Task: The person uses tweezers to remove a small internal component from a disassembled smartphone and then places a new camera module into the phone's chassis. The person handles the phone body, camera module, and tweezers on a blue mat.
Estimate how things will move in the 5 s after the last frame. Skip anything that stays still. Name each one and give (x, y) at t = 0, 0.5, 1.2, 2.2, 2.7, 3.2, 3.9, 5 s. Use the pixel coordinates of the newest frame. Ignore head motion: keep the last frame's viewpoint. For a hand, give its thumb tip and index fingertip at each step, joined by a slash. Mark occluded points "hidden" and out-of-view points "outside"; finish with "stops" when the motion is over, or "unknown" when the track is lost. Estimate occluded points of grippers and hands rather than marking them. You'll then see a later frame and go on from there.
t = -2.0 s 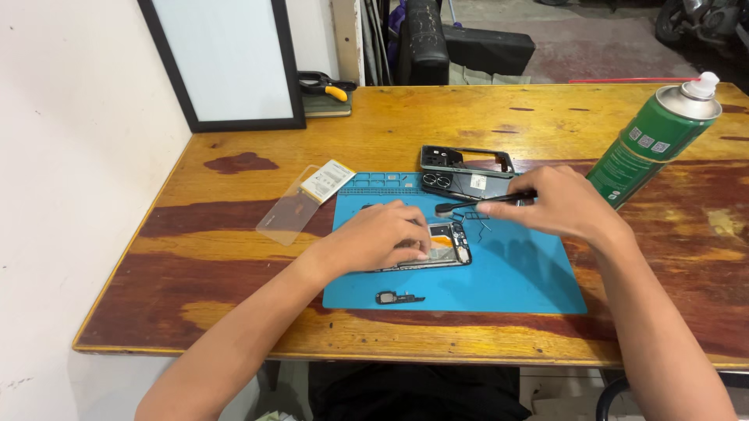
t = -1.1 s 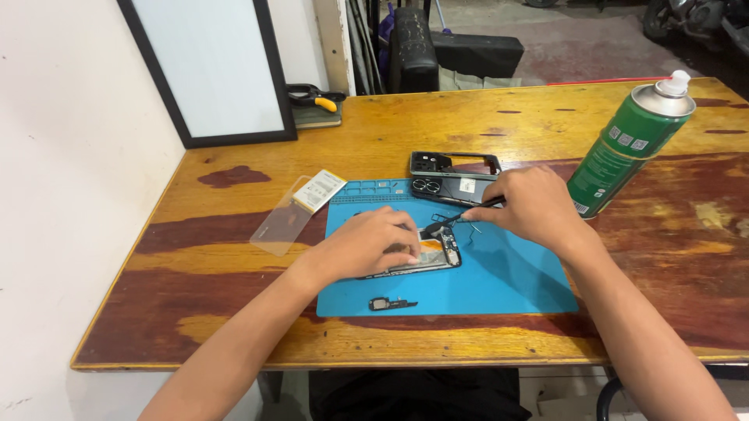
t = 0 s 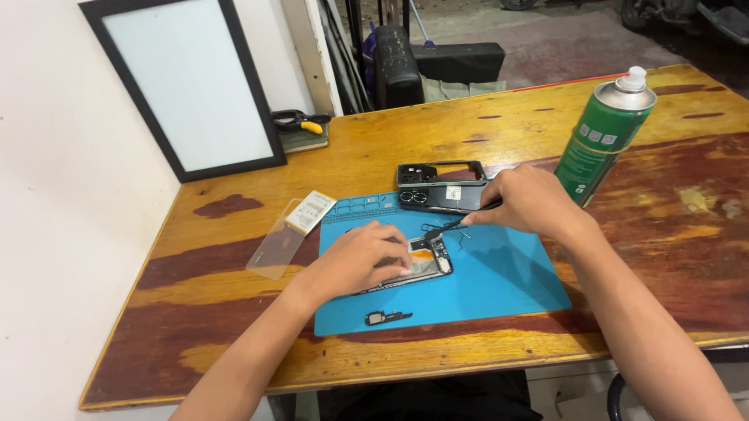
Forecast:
black cleaning brush: (463, 220) (445, 229) (453, 225) (452, 228) stops
right hand: (467, 227)/(484, 214) (451, 235)/(470, 216) (461, 214)/(486, 212) (460, 220)/(487, 217) (456, 221)/(486, 219) stops

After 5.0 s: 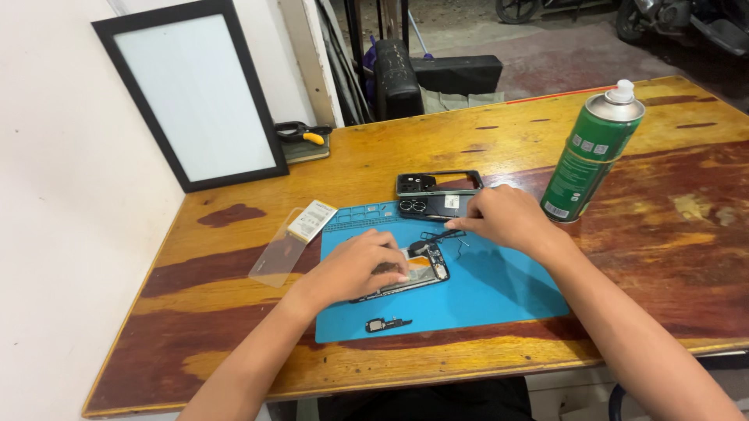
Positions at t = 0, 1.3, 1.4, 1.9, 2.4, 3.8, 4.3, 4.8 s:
right hand: (454, 228)/(481, 224) (449, 223)/(475, 220) (448, 222)/(475, 221) (446, 222)/(472, 220) (446, 227)/(473, 220) stops

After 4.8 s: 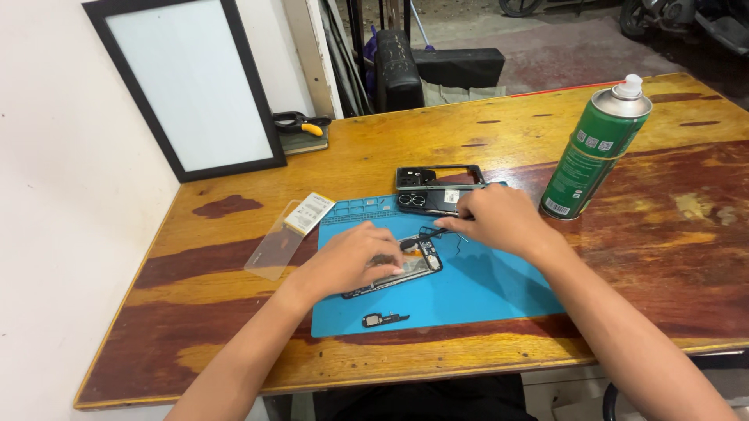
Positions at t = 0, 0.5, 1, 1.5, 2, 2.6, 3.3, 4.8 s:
black cleaning brush: (439, 233) (438, 229) (445, 222) (437, 227) (448, 211) (451, 210) (444, 216) (451, 213)
right hand: (443, 224)/(472, 221) (442, 221)/(469, 218) (444, 217)/(472, 219) (441, 222)/(469, 220) (452, 203)/(476, 207) (454, 200)/(482, 206) (451, 206)/(480, 212) (456, 202)/(486, 213)

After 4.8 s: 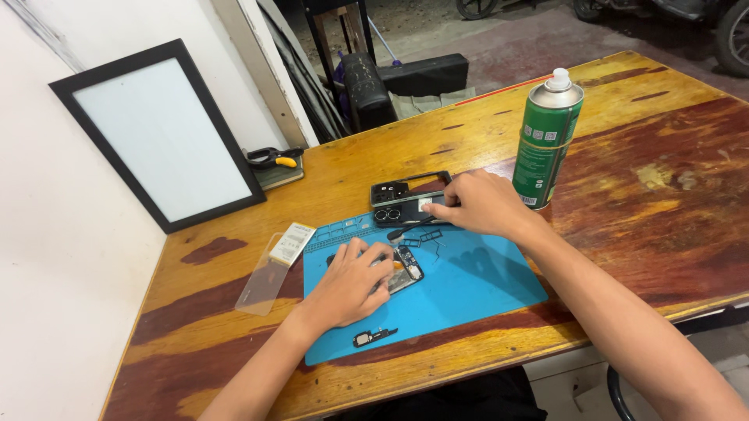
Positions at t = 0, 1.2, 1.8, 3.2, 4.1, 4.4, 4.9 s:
black cleaning brush: (426, 221) (428, 223) (428, 223) (419, 202) (403, 239) stops
opened smartphone chassis: (399, 274) (398, 273) (398, 272) (391, 276) (373, 300) stops
left hand: (385, 289)/(384, 281) (387, 286)/(383, 279) (387, 287)/(383, 280) (385, 292)/(380, 287) (385, 310)/(388, 302) stops
right hand: (429, 210)/(460, 216) (430, 213)/(458, 216) (429, 214)/(458, 216) (424, 216)/(459, 207) (414, 267)/(436, 266) (408, 269)/(436, 263) (410, 268)/(432, 268)

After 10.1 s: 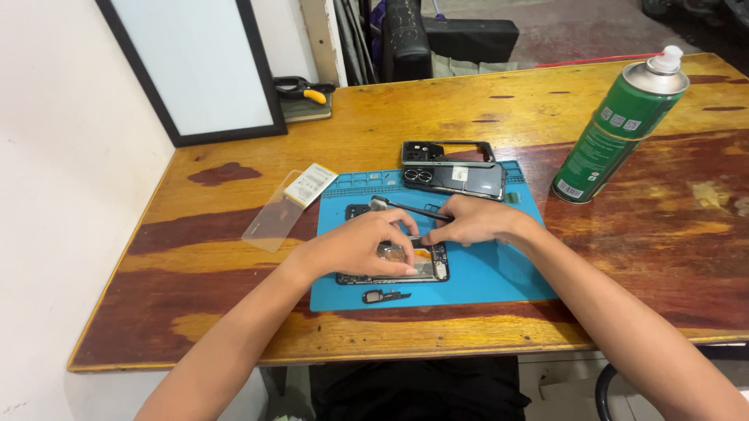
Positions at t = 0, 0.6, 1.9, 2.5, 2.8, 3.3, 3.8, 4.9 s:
black cleaning brush: (415, 210) (417, 208) (421, 260) (417, 245) (422, 243) (412, 245) (415, 245) (420, 236)
left hand: (409, 276)/(410, 267) (412, 244)/(406, 238) (408, 237)/(408, 224) (409, 245)/(404, 235) (402, 247)/(407, 234) (398, 242)/(408, 235) (397, 238)/(407, 236) (367, 240)/(371, 236)
right hand: (419, 242)/(445, 245) (421, 229)/(447, 238) (449, 257)/(417, 246) (443, 244)/(410, 239) (451, 245)/(420, 239) (437, 247)/(406, 240) (441, 248)/(410, 244) (427, 230)/(454, 227)

